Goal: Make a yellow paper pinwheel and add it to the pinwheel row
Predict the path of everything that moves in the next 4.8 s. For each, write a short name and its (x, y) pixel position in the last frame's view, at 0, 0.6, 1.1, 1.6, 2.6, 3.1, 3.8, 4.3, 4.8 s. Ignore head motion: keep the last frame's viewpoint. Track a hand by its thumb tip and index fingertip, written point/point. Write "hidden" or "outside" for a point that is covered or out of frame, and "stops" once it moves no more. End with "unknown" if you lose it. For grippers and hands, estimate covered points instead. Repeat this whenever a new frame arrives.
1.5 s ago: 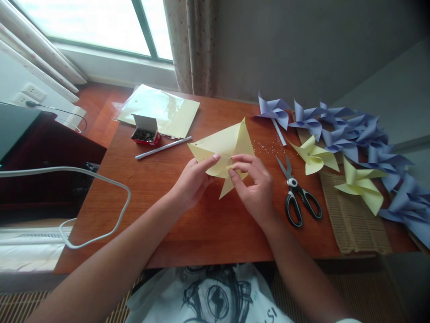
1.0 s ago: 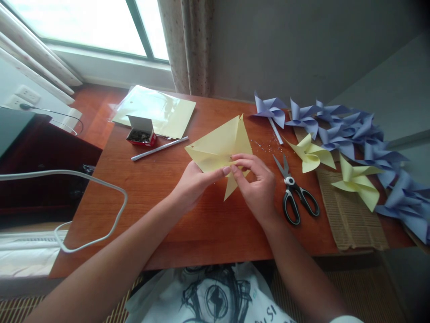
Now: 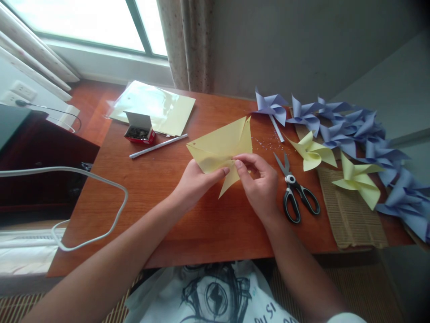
yellow paper pinwheel: (226, 154) (227, 155) (227, 155) (224, 156) (215, 157) (219, 158) (222, 158) stops
left hand: (234, 170)/(230, 155) (234, 169)/(230, 155) (233, 169)/(233, 154) (232, 167)/(229, 154) (216, 159)/(217, 147) (225, 164)/(223, 157) (228, 168)/(224, 158) (229, 169)/(225, 159) (232, 169)/(228, 159)
right hand: (238, 163)/(234, 160) (238, 162)/(236, 160) (238, 163)/(235, 161) (233, 165)/(232, 165) (242, 181)/(233, 175) (230, 176)/(230, 180) (232, 171)/(235, 176) (230, 170)/(235, 178) (232, 170)/(237, 178)

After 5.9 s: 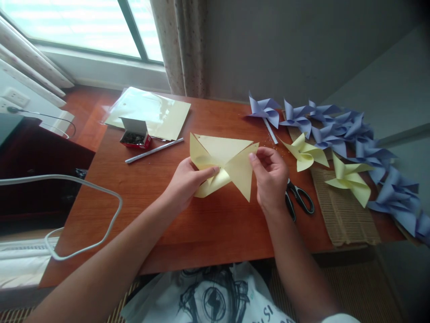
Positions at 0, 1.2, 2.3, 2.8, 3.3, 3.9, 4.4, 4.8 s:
yellow paper pinwheel: (224, 165) (214, 163) (214, 164) (214, 162) (217, 162) (228, 177) stops
left hand: (223, 169)/(220, 159) (222, 170)/(220, 159) (223, 172)/(222, 161) (223, 166)/(223, 160) (223, 173)/(219, 163) (222, 182)/(223, 185) stops
right hand: (250, 156)/(253, 153) (232, 171)/(221, 171) (231, 173)/(220, 173) (231, 173)/(220, 173) (233, 179)/(220, 176) (236, 168)/(237, 147) (236, 165)/(235, 150) (235, 166)/(233, 150)

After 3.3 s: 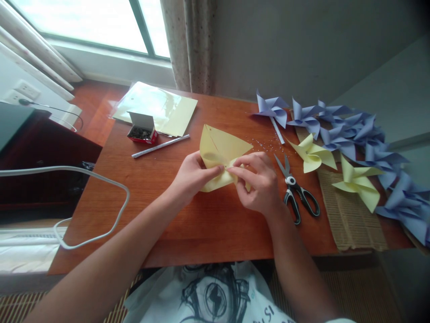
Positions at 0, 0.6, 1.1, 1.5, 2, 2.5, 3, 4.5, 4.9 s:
yellow paper pinwheel: (223, 160) (234, 175) (234, 176) (235, 179) (234, 179) (234, 177) (227, 168) (225, 163) (225, 161)
left hand: (230, 170)/(226, 161) (228, 180)/(228, 182) (227, 181)/(229, 184) (227, 183)/(231, 183) (227, 184)/(230, 185) (225, 182)/(229, 183) (227, 173)/(224, 171) (230, 168)/(223, 167) (227, 165)/(220, 160)
right hand: (239, 177)/(226, 174) (243, 166)/(245, 144) (244, 164)/(242, 148) (242, 164)/(240, 147) (244, 163)/(242, 147) (251, 157)/(244, 160) (233, 170)/(233, 169) (235, 170)/(230, 170) (253, 158)/(248, 153)

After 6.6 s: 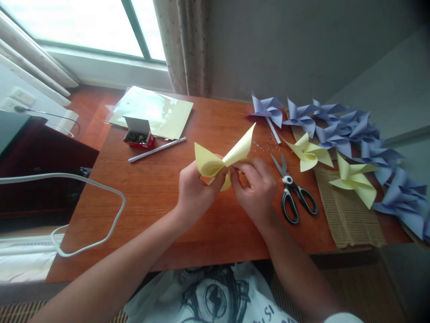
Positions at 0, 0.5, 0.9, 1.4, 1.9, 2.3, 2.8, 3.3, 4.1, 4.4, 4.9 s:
yellow paper pinwheel: (223, 161) (244, 159) (249, 159) (229, 163) (219, 162) (229, 169) (231, 170) (233, 172) (233, 173) (226, 165) (219, 159)
left hand: (226, 170)/(224, 164) (234, 187)/(241, 167) (225, 175)/(232, 163) (237, 179)/(234, 173) (225, 166)/(221, 171) (230, 171)/(229, 165) (233, 175)/(235, 169) (233, 175)/(238, 169) (231, 175)/(239, 170) (225, 165)/(227, 160) (223, 165)/(217, 169)
right hand: (233, 168)/(231, 169) (244, 165)/(242, 168) (245, 162)/(247, 161) (240, 166)/(236, 168) (236, 170)/(229, 168) (248, 162)/(244, 158) (235, 176)/(234, 171) (235, 177)/(232, 172) (233, 177)/(233, 173) (245, 159)/(246, 158) (232, 170)/(228, 170)

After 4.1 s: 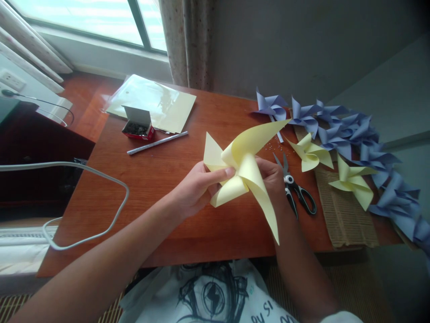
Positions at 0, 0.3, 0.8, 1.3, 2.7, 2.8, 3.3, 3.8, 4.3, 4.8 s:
yellow paper pinwheel: (238, 170) (230, 161) (223, 155) (225, 157) (235, 160) (235, 161) (238, 168) (239, 167) (244, 160) (247, 164)
left hand: (237, 171)/(244, 167) (231, 161)/(231, 157) (227, 161)/(220, 166) (230, 165)/(225, 167) (235, 164)/(238, 156) (234, 165)/(239, 158) (237, 169)/(242, 164) (236, 169)/(243, 167) (237, 165)/(239, 169) (234, 163)/(236, 161)
right hand: (239, 174)/(237, 170) (250, 156)/(251, 156) (236, 167)/(233, 166) (235, 165)/(232, 166) (239, 171)/(238, 168) (239, 172)/(238, 171) (238, 173)/(236, 170) (238, 171)/(235, 172) (247, 163)/(241, 165) unknown

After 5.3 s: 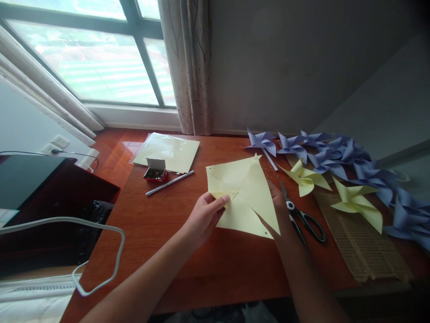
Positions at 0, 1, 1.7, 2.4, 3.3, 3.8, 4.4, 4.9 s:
yellow paper pinwheel: (241, 195) (237, 193) (231, 195) (233, 197) (225, 190) (228, 193) stops
right hand: (252, 191)/(248, 185) (262, 180)/(258, 180) (249, 196)/(243, 192) (247, 198)/(240, 192) (240, 207)/(238, 209) (241, 194)/(242, 200) (240, 197)/(242, 204) (240, 199)/(242, 207)

